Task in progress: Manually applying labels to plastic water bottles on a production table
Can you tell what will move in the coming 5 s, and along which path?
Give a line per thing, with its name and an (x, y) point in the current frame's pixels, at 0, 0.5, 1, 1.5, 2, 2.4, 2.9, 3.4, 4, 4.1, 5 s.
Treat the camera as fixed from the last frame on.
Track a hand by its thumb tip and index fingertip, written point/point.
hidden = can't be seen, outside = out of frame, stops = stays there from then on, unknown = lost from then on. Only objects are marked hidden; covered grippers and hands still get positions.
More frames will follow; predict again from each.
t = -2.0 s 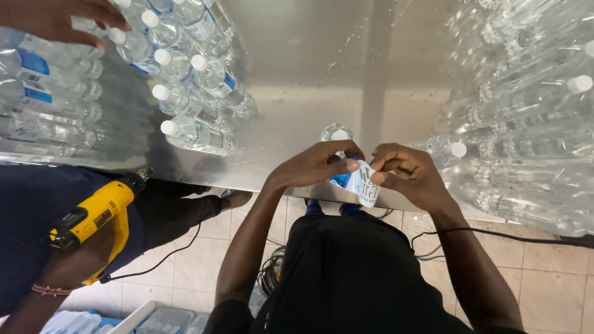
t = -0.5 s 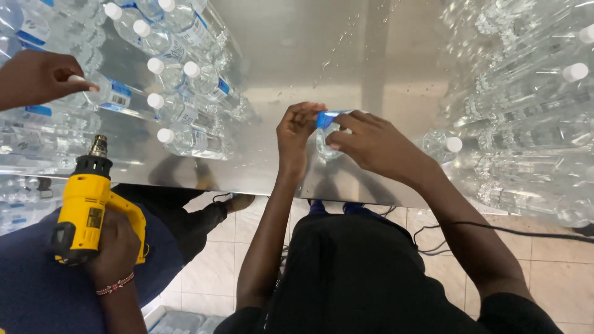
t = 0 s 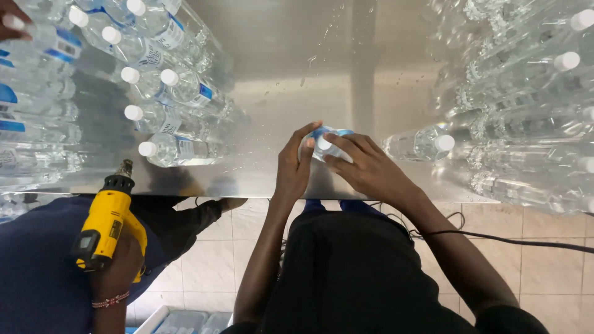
clear water bottle with white cap: (327, 147) (326, 141) (323, 140) (323, 138) (325, 136) (329, 137) (327, 138) (332, 140) (330, 139) (331, 138) (337, 141)
left hand: (311, 140)/(318, 123) (318, 141)/(317, 127) (306, 142)/(310, 121) (306, 147)/(306, 122) (308, 132)/(316, 116) (317, 150)/(310, 121) (304, 157)/(302, 132) (315, 147)/(309, 124) (310, 139)/(306, 120) (309, 137)/(306, 119) (309, 124)/(320, 115)
right hand: (331, 169)/(328, 160) (327, 165)/(322, 160) (334, 136)/(334, 119) (335, 140)/(332, 122) (339, 133)/(334, 118) (338, 147)/(339, 122) (345, 149)/(340, 149) (337, 155)/(335, 157) (335, 157)/(341, 148) (336, 156)/(340, 147) (362, 127)/(360, 106)

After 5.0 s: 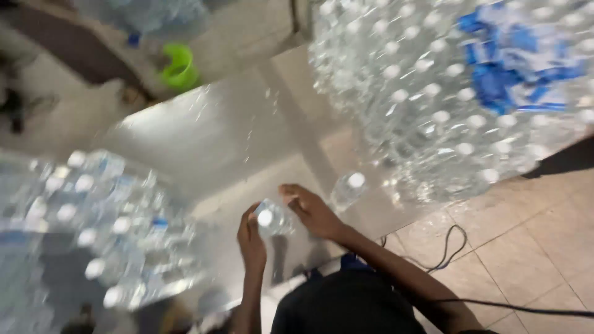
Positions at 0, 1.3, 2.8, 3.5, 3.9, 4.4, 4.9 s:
blue and white sleeve label: (274, 219) (268, 222) (269, 223) (265, 224) (266, 225) (263, 226) (264, 232)
left hand: (249, 215)/(258, 204) (249, 229)/(247, 211) (244, 230)/(250, 208) (242, 234)/(246, 213) (248, 230)/(251, 226) (246, 233)/(250, 231) (243, 232)/(250, 229)
right hand: (287, 200)/(280, 185) (272, 233)/(271, 206) (269, 242)/(273, 204) (267, 238)/(268, 204) (266, 244)/(270, 204) (262, 244)/(275, 197) (271, 248)/(270, 214)

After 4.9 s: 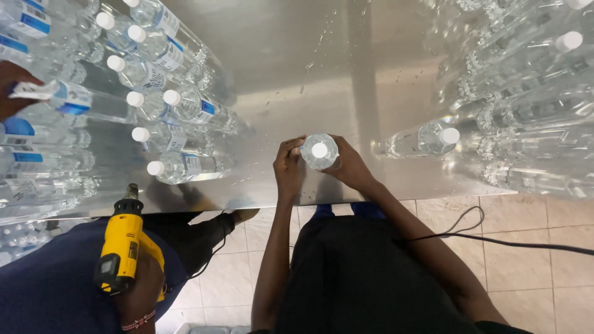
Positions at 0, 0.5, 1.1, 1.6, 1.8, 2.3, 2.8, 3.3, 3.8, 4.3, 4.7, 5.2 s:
clear water bottle with white cap: (319, 152) (319, 153) (237, 149) (214, 139) stops
blue and white sleeve label: (316, 154) (314, 155) (240, 149) (211, 138) stops
clear water bottle with white cap: (424, 140) (424, 140) (424, 140) (424, 140) (430, 141) (437, 139) stops
blue and white sleeve label: hidden hidden hidden hidden hidden outside (529, 137) (436, 155) (465, 183) (463, 167) (463, 161) (467, 163)
left hand: (296, 146)/(303, 145) (295, 146)/(302, 148) (252, 186)/(240, 182) (414, 176)/(394, 127) (434, 168)/(413, 121) (356, 158)/(337, 140) (507, 127)/(496, 99) (454, 134)/(452, 173) (464, 131)/(465, 163) (471, 163)/(458, 146) (467, 148)/(455, 148) (481, 150)/(455, 154)
right hand: (317, 172)/(325, 137) (320, 173)/(323, 138) (258, 173)/(257, 132) outside outside outside (582, 159)/(569, 150) (407, 177)/(410, 181) (459, 175)/(476, 161) (470, 166)/(466, 164) (456, 168)/(467, 142) (470, 164)/(478, 154)

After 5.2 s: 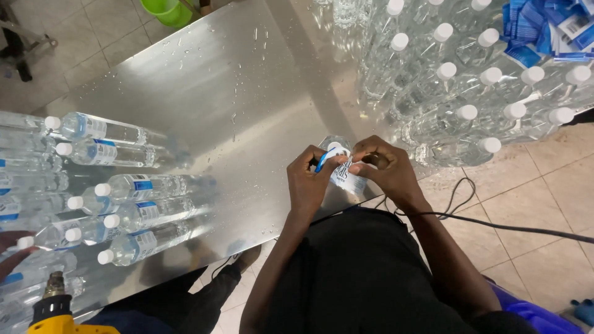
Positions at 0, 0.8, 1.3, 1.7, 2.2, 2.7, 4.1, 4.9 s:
blue and white sleeve label: (343, 170) (360, 166) (361, 161) (358, 168) (334, 141) (335, 149) (334, 147) (334, 155)
left hand: (344, 156)/(330, 165) (337, 162)/(341, 147) (336, 161)/(340, 149) (342, 160)/(350, 145) (324, 136)/(325, 116) (333, 151)/(334, 132) (319, 156)/(320, 137) (314, 153)/(316, 150)
right hand: (346, 169)/(352, 157) (361, 170)/(365, 167) (365, 165)/(368, 162) (370, 166)/(366, 164) (352, 151)/(351, 151) (338, 178)/(338, 172) (350, 150)/(348, 136) (354, 152)/(349, 135)

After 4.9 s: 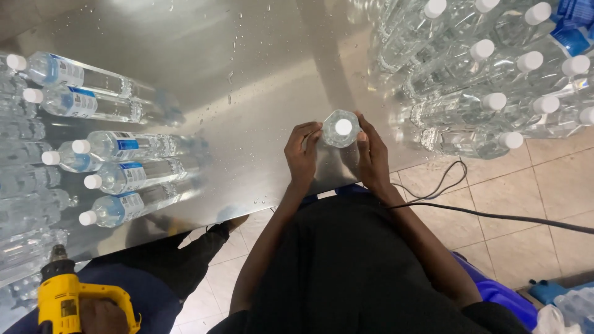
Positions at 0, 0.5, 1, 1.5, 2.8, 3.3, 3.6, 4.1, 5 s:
clear water bottle with white cap: (341, 130) (335, 129) (236, 148) (159, 153) stops
blue and white sleeve label: (339, 134) (332, 134) (240, 150) (156, 153) stops
blue and white sleeve label: hidden hidden hidden hidden hidden outside (503, 48) (362, 155) (368, 175)
left hand: (317, 129)/(319, 125) (309, 132)/(315, 129) (208, 185)/(201, 178) (239, 183)/(228, 178) (288, 160)/(269, 146) (311, 142)/(305, 121) (355, 136)/(340, 99) (341, 111)/(356, 110) (368, 133)/(359, 166)
right hand: (362, 133)/(358, 112) (328, 145)/(351, 114) (236, 168)/(240, 128) outside outside outside (558, 50)/(583, 21) (353, 149)/(363, 143) (352, 180)/(364, 162)

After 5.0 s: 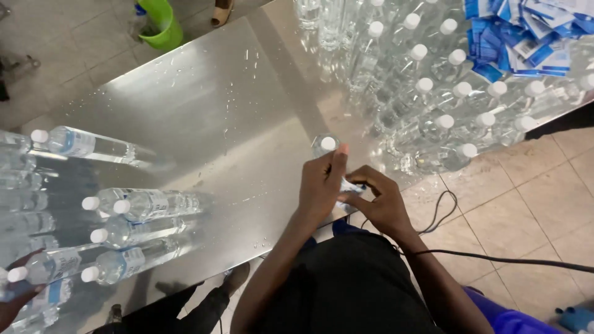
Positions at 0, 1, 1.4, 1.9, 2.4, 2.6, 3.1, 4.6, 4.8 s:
clear water bottle with white cap: (327, 147) (327, 147) (327, 147) (327, 147) (327, 147) (327, 147) (313, 167) stops
blue and white sleeve label: (350, 188) (339, 159) (332, 164) (320, 164) (324, 139) (326, 144) (316, 165) (315, 174) (314, 173)
left hand: (343, 150)/(341, 181) (334, 173)/(332, 161) (312, 162)/(314, 159) (308, 162)/(295, 157) (324, 130)/(319, 128) (324, 133)/(320, 129) (320, 165)/(309, 147) (298, 185)/(296, 177) (297, 181)/(296, 177)
right hand: (337, 195)/(345, 179) (344, 167)/(349, 149) (348, 168)/(359, 127) (340, 171)/(347, 131) (348, 152)/(349, 136) (344, 166)/(345, 126) (319, 185)/(322, 156) (335, 173)/(337, 148) (323, 187)/(325, 154)

